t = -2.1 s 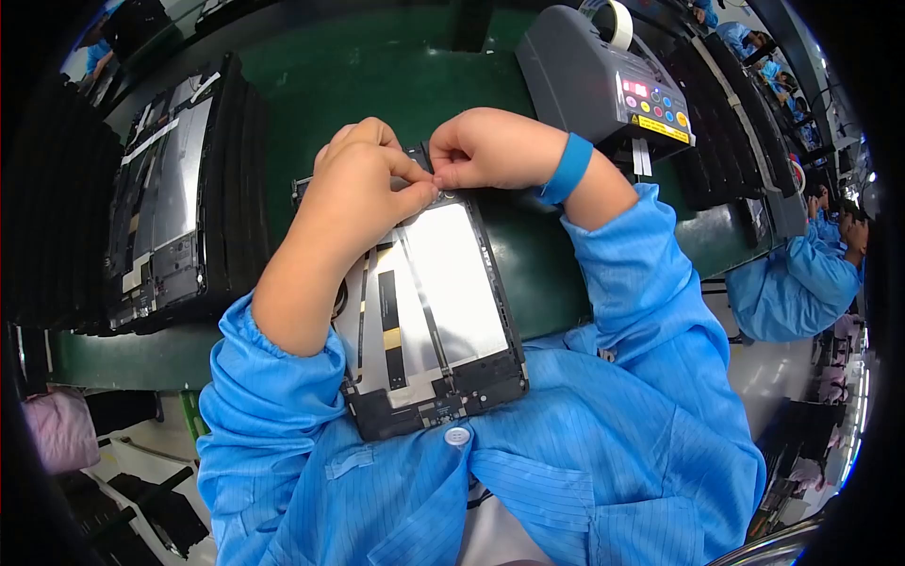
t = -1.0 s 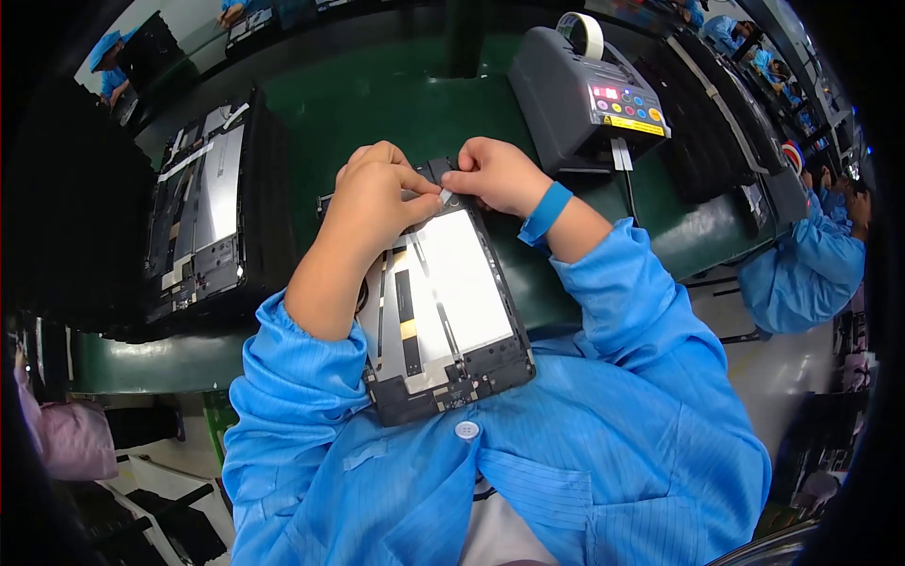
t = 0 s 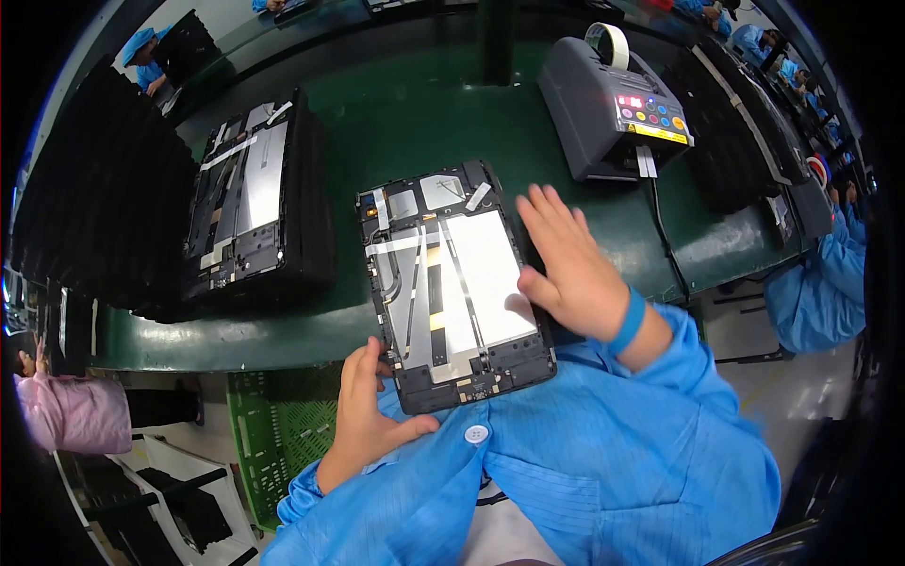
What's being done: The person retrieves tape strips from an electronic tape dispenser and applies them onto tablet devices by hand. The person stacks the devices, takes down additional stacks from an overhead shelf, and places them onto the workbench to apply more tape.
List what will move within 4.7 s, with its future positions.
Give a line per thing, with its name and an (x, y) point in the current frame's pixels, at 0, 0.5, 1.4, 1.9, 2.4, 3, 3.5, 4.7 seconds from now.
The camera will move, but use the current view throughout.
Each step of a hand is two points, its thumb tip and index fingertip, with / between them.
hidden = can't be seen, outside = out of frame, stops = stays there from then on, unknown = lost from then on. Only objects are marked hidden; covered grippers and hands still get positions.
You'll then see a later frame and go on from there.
open-backed tablet: (450, 287) (401, 251) (226, 190) (228, 181) stops
stack of tablets: hidden hidden hidden hidden (750, 128) (750, 128) (750, 128) (771, 170)
white tape strip: (478, 197) (448, 108) (263, 99) (268, 92) stops
left hand: (439, 428)/(378, 338) (394, 426)/(303, 324) (185, 297)/(154, 252) (183, 298)/(143, 288) (470, 318)/(465, 310) (612, 356)/(613, 340) (695, 189)/(678, 170) (752, 73)/(749, 87)
right hand: (507, 284)/(517, 212) (502, 316)/(508, 204) (250, 218)/(291, 140) (294, 227)/(325, 151) (689, 245)/(685, 235) (773, 201)/(753, 189) (774, 220)/(739, 199) (829, 173)/(807, 142)

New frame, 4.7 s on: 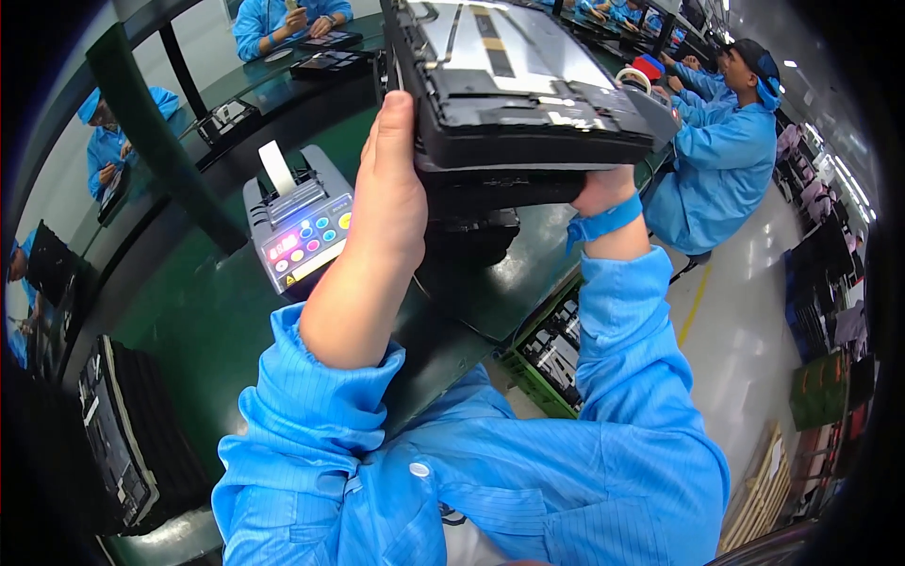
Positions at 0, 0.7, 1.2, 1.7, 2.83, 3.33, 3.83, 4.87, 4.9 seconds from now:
open-backed tablet: (509, 68) (248, 370) (280, 396) (258, 413) (270, 384) (228, 413) stops
stack of tablets: (506, 170) (263, 412) (279, 422) (253, 435) (269, 405) hidden hidden hidden hidden
white tape strip: (337, 289) (337, 289) (337, 289) (337, 289) (359, 265) (263, 519) (212, 470) (161, 323) (162, 322)
white tape strip: (346, 284) (346, 284) (346, 284) (346, 284) (370, 258) (269, 515) (183, 429) (142, 298) (143, 297)
left hand: (384, 94)/(430, 91) (209, 502)/(213, 460) (250, 514)/(263, 457) (326, 562)/(212, 465) (297, 537)/(225, 471) (288, 536)/(249, 505) (228, 477)/(207, 466) (184, 400)/(173, 373) (183, 400)/(172, 370)
right hand: (617, 94)/(564, 83) (340, 300)/(243, 318) (355, 373)/(313, 364) (405, 534)/(323, 389) (363, 266)/(363, 277) (292, 525)/(292, 510) (211, 465)/(178, 450) (176, 323)/(143, 309) (177, 323)/(145, 307)

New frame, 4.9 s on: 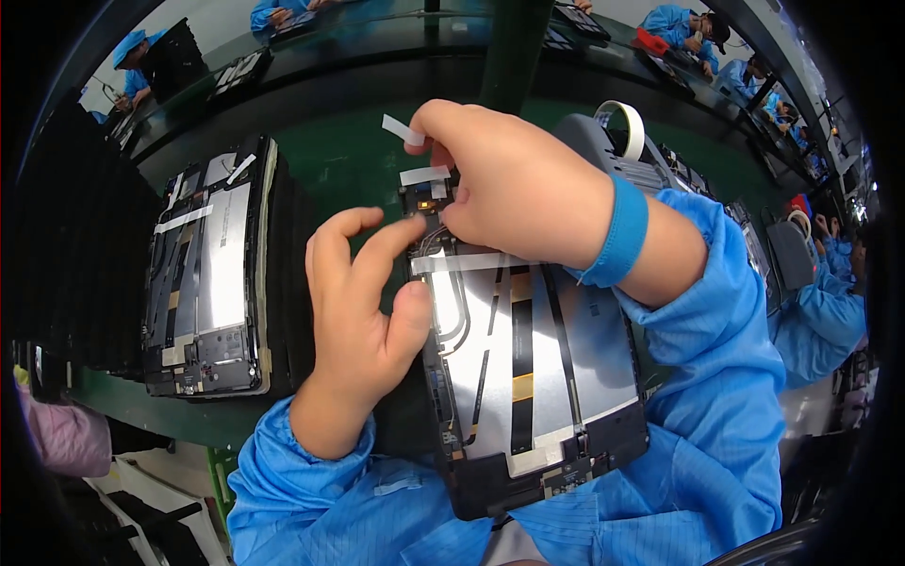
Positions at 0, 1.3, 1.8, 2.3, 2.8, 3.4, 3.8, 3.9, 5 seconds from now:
white tape strip: (424, 175) (445, 209) (442, 203) (442, 202) (457, 215) hidden hidden hidden hidden
white tape strip: (403, 130) (436, 111) (431, 125) (430, 172) (614, 303) (634, 244) (562, 150) (557, 182) (554, 210)
left hand: (427, 288)/(416, 241) (434, 285)/(428, 236) (433, 283)/(429, 236) (437, 286)/(429, 233) (490, 381)/(444, 259) (573, 267)/(584, 215) (539, 240)/(554, 200) (539, 245)/(551, 208) (528, 241)/(534, 203)
right hand: (456, 191)/(420, 143) (455, 190)/(448, 144) (451, 193)/(448, 145) (493, 211)/(444, 186) (549, 323)/(546, 302) (661, 253)/(656, 242) (595, 193)/(586, 164) (596, 209)/(582, 181) (564, 195)/(566, 202)

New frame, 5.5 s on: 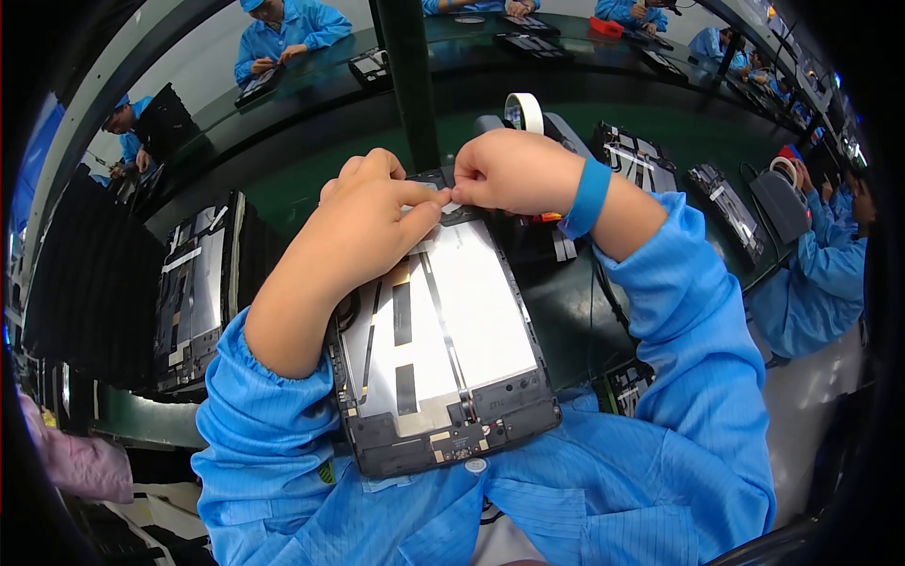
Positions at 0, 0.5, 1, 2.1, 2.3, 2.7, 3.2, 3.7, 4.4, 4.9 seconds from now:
open-backed tablet: (436, 323) (437, 316) (406, 336) (178, 293) stops
white tape strip: hidden hidden (314, 235) (161, 236) stops
white tape strip: (448, 204) (458, 197) (425, 209) (201, 216) stops
white tape strip: (560, 248) (560, 248) (560, 248) (560, 248) (560, 248) (560, 248) (546, 258) (399, 385) (317, 223) (343, 215)
white tape strip: (570, 246) (570, 246) (570, 246) (570, 246) (570, 246) (570, 246) (556, 256) (459, 339) (319, 211) (334, 196)
left hand: (431, 214)/(431, 204) (441, 218)/(425, 187) (309, 457)/(310, 317) (122, 416)/(121, 376) (218, 456)/(211, 414) (327, 422)/(318, 398) (381, 431)/(367, 402) (419, 399)/(396, 379) (351, 289)/(349, 271) (351, 295)/(349, 266)
right hand: (456, 197)/(478, 201) (462, 177)/(473, 168) (536, 415)/(531, 276) outside outside (634, 260)/(627, 247) (545, 272)/(533, 283) (454, 371)/(455, 348) (382, 245)/(348, 215) (374, 231)/(362, 209)

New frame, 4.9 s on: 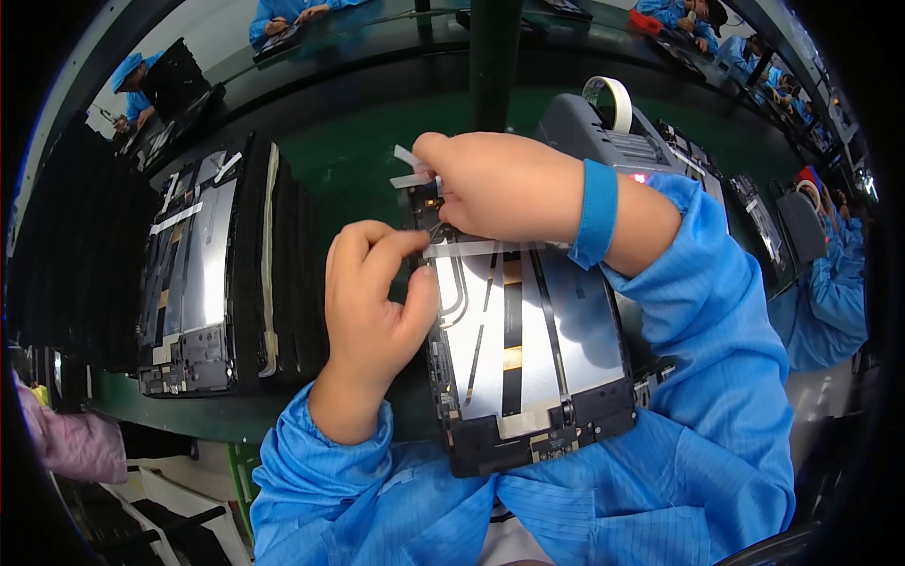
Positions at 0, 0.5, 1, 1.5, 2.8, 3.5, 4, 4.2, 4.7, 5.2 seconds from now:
white tape strip: (412, 180) (445, 225) (430, 231) (447, 198) (450, 205) stops
white tape strip: (406, 156) (429, 195) (430, 183) (450, 171) (580, 361) (548, 161) (546, 179) (559, 161) (569, 172) (543, 213)
left hand: (421, 276)/(421, 241) (427, 275)/(433, 232) (429, 275)/(432, 232) (431, 273)/(437, 232) (553, 375)/(533, 349) (534, 243)/(548, 203) (533, 247)/(548, 207) (540, 252)/(557, 213) (534, 247)/(540, 202) (528, 239)/(532, 199)
right hand: (448, 202)/(434, 175) (454, 211)/(451, 193) (431, 217)/(439, 208) (450, 198)/(468, 198) (588, 355)/(592, 314) (590, 198)/(579, 173) (590, 220)/(571, 196) (602, 209)/(579, 177) (599, 195)/(589, 178) (550, 198)/(554, 194)

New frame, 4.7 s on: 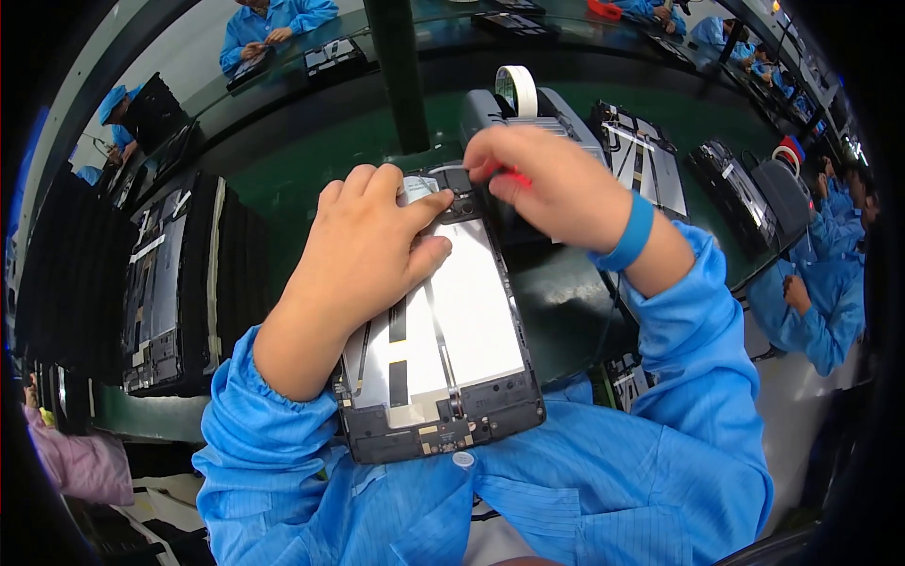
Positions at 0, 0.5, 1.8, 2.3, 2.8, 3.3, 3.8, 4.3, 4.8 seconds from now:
open-backed tablet: (431, 311) (431, 311) (431, 311) (159, 293) (143, 284) stops
white tape strip: (338, 215) (338, 215) (338, 215) (106, 179) (129, 216) (128, 218) hidden hidden hidden
white tape strip: (452, 166) (451, 209) (448, 206) (169, 143) (164, 195) (165, 193) hidden hidden hidden
white tape strips: (556, 224) (556, 224) (556, 224) (556, 224) (556, 224) (556, 224) (557, 217) (558, 211) (406, 422)
left hand: (433, 243)/(438, 200) (428, 236)/(433, 198) (396, 449)/(308, 317) (145, 467)/(79, 310) (121, 389)/(104, 309) (120, 388)/(98, 308) (135, 445)/(114, 428) (296, 445)/(284, 435) (408, 441)/(398, 417)
right hand: (489, 183)/(476, 167) (454, 194)/(461, 190) (528, 385)/(544, 270) (245, 444)/(237, 230) (177, 378)/(172, 272) (184, 367)/(175, 260) (542, 251)/(520, 240) (557, 211)/(543, 232) (411, 443)/(418, 427)

